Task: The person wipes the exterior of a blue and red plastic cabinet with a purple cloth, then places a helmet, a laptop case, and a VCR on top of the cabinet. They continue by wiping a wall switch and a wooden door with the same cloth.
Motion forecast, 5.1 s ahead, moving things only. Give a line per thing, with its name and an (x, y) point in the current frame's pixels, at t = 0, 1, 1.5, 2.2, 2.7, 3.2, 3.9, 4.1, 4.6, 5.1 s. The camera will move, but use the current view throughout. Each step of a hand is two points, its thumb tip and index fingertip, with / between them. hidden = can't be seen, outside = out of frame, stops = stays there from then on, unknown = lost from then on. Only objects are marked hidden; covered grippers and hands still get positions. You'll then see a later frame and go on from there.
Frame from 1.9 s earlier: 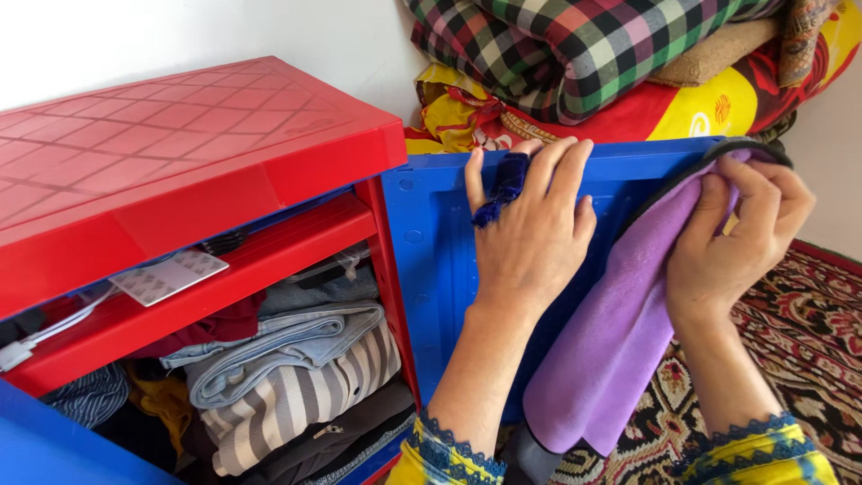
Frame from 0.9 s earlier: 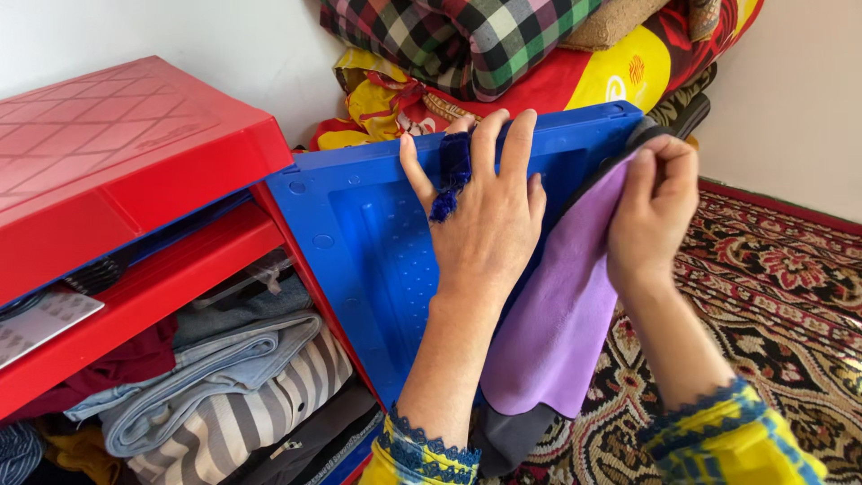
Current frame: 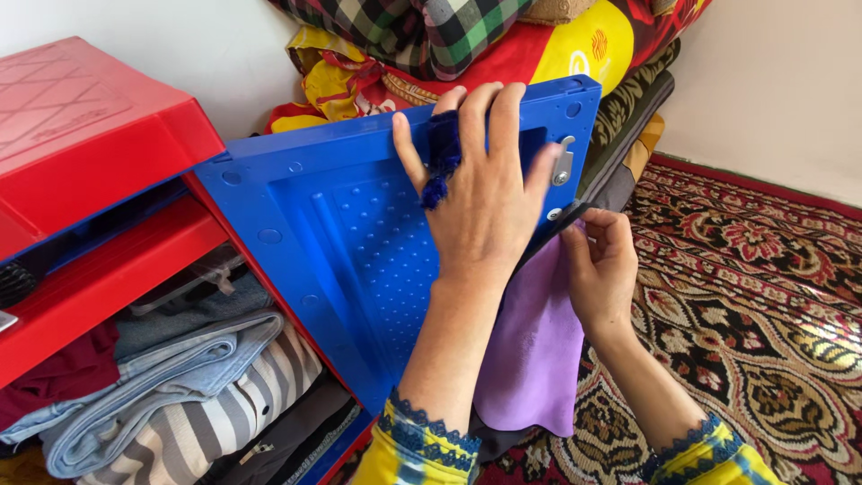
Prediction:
purple cloth with black trim: (533, 337) (540, 344) (557, 308) (544, 291) (556, 311) (551, 318) (573, 310) (556, 319) (557, 320) (550, 324)
blue cabinet door with lock: (411, 242) (400, 244) (414, 239) (414, 239) (418, 233) (430, 240) (445, 237) (444, 236) (443, 239) (455, 236)
left hand: (554, 150)/(516, 90) (562, 141)/(503, 87) (531, 138)/(519, 82) (552, 156)/(519, 83) (562, 153)/(527, 83) (574, 164)/(538, 93) (579, 130)/(538, 107) (600, 126)/(554, 96) (612, 147)/(558, 89) (605, 155)/(573, 77)
right hand: (568, 230)/(578, 219) (572, 242)/(576, 232) (631, 177)/(643, 168) (593, 158)/(599, 154) (621, 139)/(574, 142) (610, 174)/(576, 166) (652, 177)/(648, 142) (615, 198)/(642, 148) (622, 210)/(629, 196) (609, 207)/(615, 192)

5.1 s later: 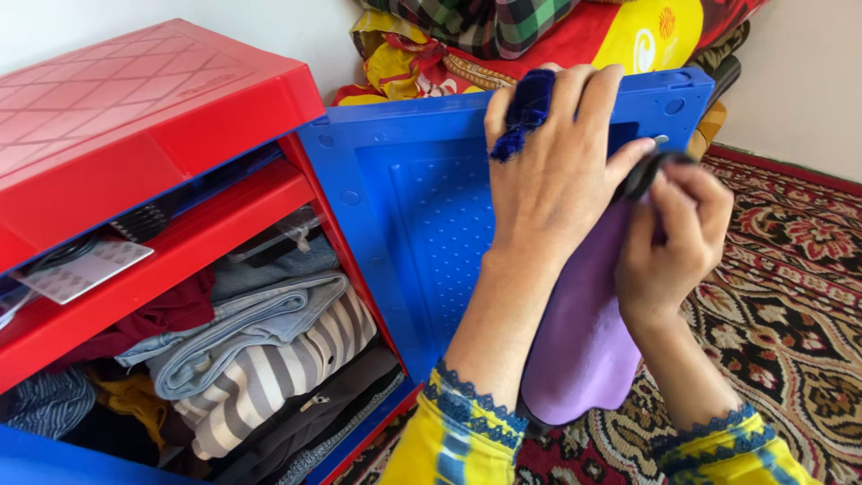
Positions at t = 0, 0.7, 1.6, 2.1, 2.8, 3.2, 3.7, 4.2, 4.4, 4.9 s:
purple cloth with black trim: (586, 313) (589, 334) (588, 334) (588, 342) (588, 358) (589, 328) (579, 331) (576, 336) (572, 360) (571, 349)
blue cabinet door with lock: (496, 222) (489, 226) (488, 231) (486, 233) (485, 237) (485, 232) (485, 228) (487, 227) (480, 226) (477, 227)
left hand: (647, 144)/(616, 68) (636, 158)/(607, 70) (640, 163)/(604, 73) (637, 165)/(605, 79) (637, 164)/(604, 79) (635, 163)/(601, 80) (634, 158)/(600, 73) (633, 154)/(598, 70) (629, 152)/(592, 62) (624, 152)/(586, 63)
right hand: (649, 198)/(656, 183) (621, 228)/(620, 218) (620, 225)/(621, 214) (611, 233)/(614, 214) (632, 265)/(628, 251) (623, 226)/(639, 219) (611, 225)/(625, 225) (601, 219)/(617, 223) (593, 245)/(602, 251) (597, 224)/(609, 230)

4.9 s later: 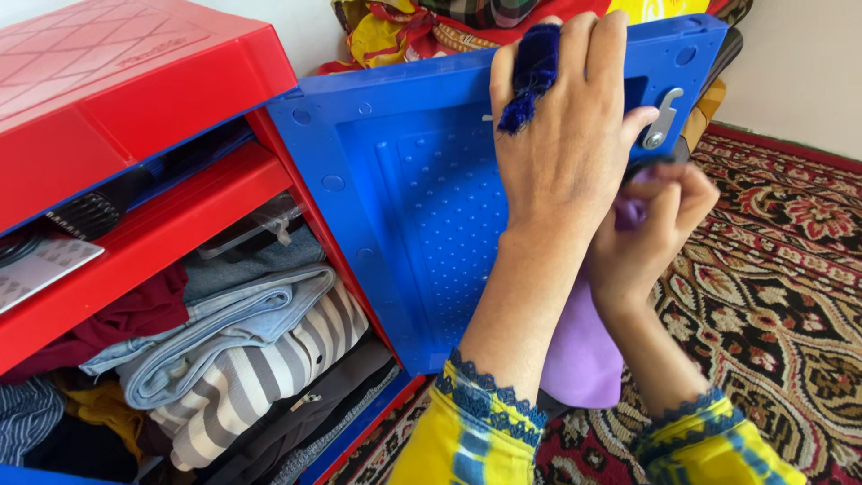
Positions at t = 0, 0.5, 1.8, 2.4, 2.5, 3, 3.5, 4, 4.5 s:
purple cloth with black trim: (585, 330) (589, 326) (586, 351) (599, 297) (596, 305) (571, 369) (595, 370) outside outside
blue cabinet door with lock: (488, 202) (495, 196) (499, 196) (509, 196) (507, 193) (499, 203) (503, 227) hidden hidden
left hand: (653, 115)/(614, 11) (659, 113)/(618, 7) (665, 109)/(627, 3) (671, 118)/outside (674, 114)/outside (658, 113)/(621, 29) (664, 85)/(591, 53) (354, 369)/(399, 283) outside
right hand: (614, 198)/(628, 205) (616, 204)/(637, 199) (613, 236)/(630, 240) (649, 191)/(673, 194) (645, 197)/(670, 202) (578, 289)/(610, 293) (654, 246)/(655, 261) (460, 362)/(472, 368) outside

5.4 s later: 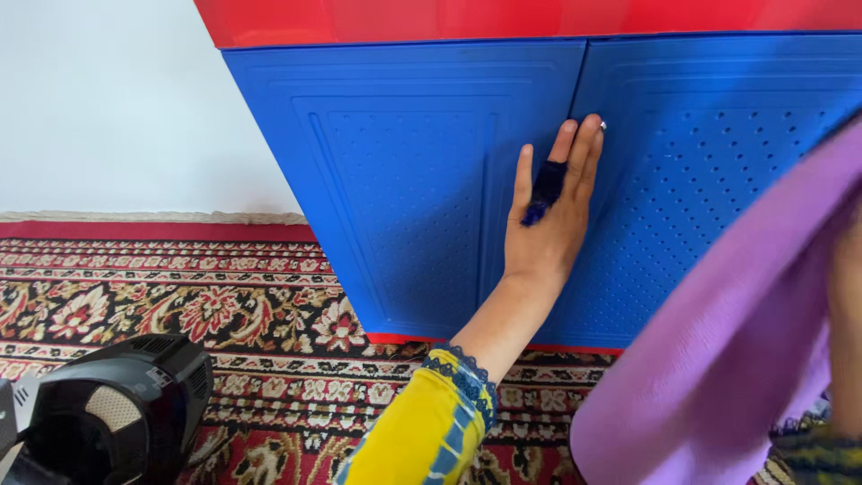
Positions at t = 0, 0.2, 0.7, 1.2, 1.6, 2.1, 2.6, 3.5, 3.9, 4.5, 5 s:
purple cloth with black trim: (721, 337) (642, 260) (685, 244) (635, 271) (531, 293) (657, 227) (655, 264) (828, 196) outside (861, 208) (659, 236)
blue cabinet door with lock: (687, 195) (716, 226) stops
left hand: (569, 185)/(595, 128) (570, 213)/(592, 161) (591, 229)/(585, 168) (553, 232)/(581, 174) (505, 188)/(501, 166) (651, 192)/(666, 114) (654, 180)/(580, 109) (781, 181)/(794, 108) (860, 214)/outside (845, 218)/outside (612, 213)/(627, 144)
right hand: (769, 156)/(802, 153) (663, 46)/(698, 46) (803, 73)/(827, 55) (657, 95)/(657, 78) (458, 84)/(456, 73) (712, 30)/(719, 14) (536, 9)/outside outside outside outside outside

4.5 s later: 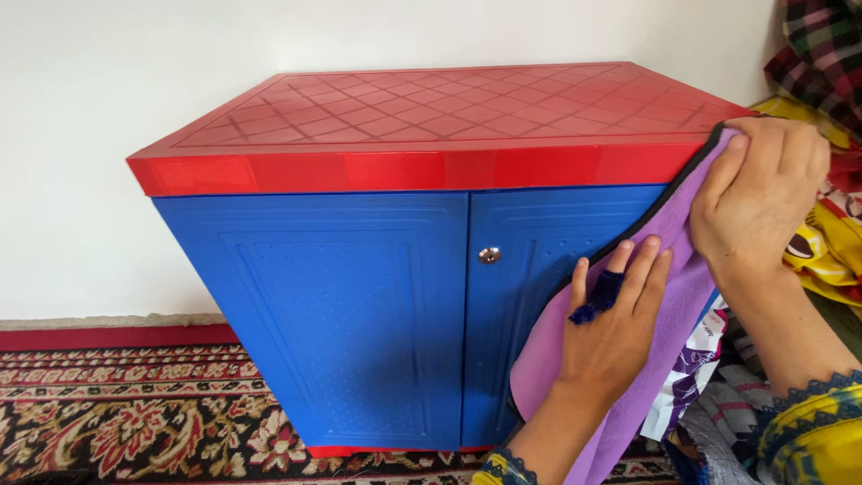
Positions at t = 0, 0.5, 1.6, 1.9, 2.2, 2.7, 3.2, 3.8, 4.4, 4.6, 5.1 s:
purple cloth with black trim: (653, 296) (489, 329) (233, 337) (278, 328) (375, 323) (502, 305) (556, 306) (583, 332) (524, 372) (489, 378) (393, 328)
left hand: (645, 305)/(664, 255) (469, 304)/(470, 248) (325, 271)/(267, 236) (384, 276)/(328, 233) (478, 278)/(420, 232) (571, 295)/(554, 249) (615, 306)/(616, 261) (600, 347)/(615, 307) (534, 363)/(555, 328) (494, 349)/(512, 314) (363, 308)/(377, 250)
right hand: (738, 158)/(727, 147) (459, 141)/(455, 133) (85, 162)/(70, 130) (177, 166)/(170, 137) (324, 157)/(328, 136) (547, 156)/(551, 143) (644, 167)/(658, 122) (674, 231)/(728, 194) (610, 310)/(658, 295) (564, 316)/(585, 307) (452, 224)/(444, 214)

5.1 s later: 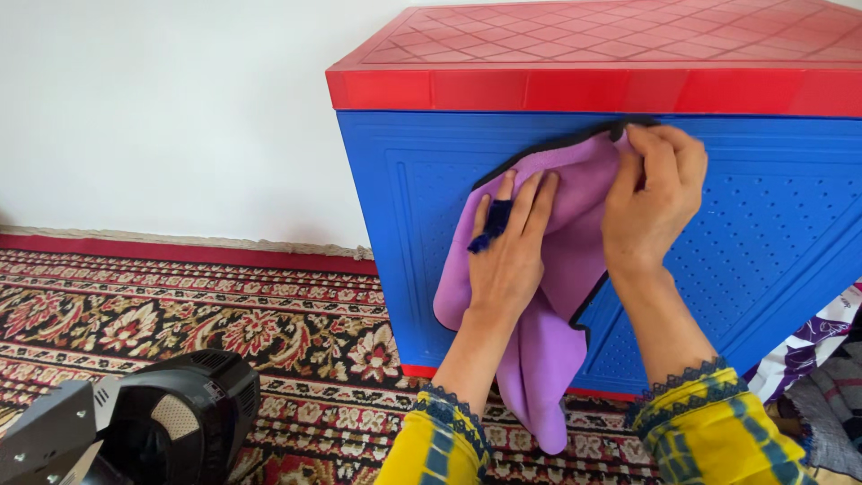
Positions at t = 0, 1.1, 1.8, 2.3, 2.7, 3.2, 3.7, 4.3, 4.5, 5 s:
purple cloth with black trim: (552, 256) (494, 391) (432, 385) stops
black and gray flat plate with screws: (59, 417) (59, 417) (59, 417) (59, 417) (62, 407) (220, 227) outside (439, 28) (439, 32) (448, 12)
left hand: (522, 236)/(549, 179) (514, 361)/(514, 345) outside outside/(131, 471) (97, 442)/(108, 416) (160, 304)/(195, 278) (382, 17)/outside (417, 40)/(374, 38) (406, 48)/(389, 61) (414, 33)/(414, 62)
right hand: (633, 155)/(629, 144) (513, 334)/(517, 327) (231, 482)/(231, 472) (102, 459)/(73, 435) (131, 435)/(101, 429) (284, 282)/(248, 275) (468, 34)/(447, 28) (457, 65)/(461, 49) (453, 67)/(468, 69) (442, 49)/(456, 66)

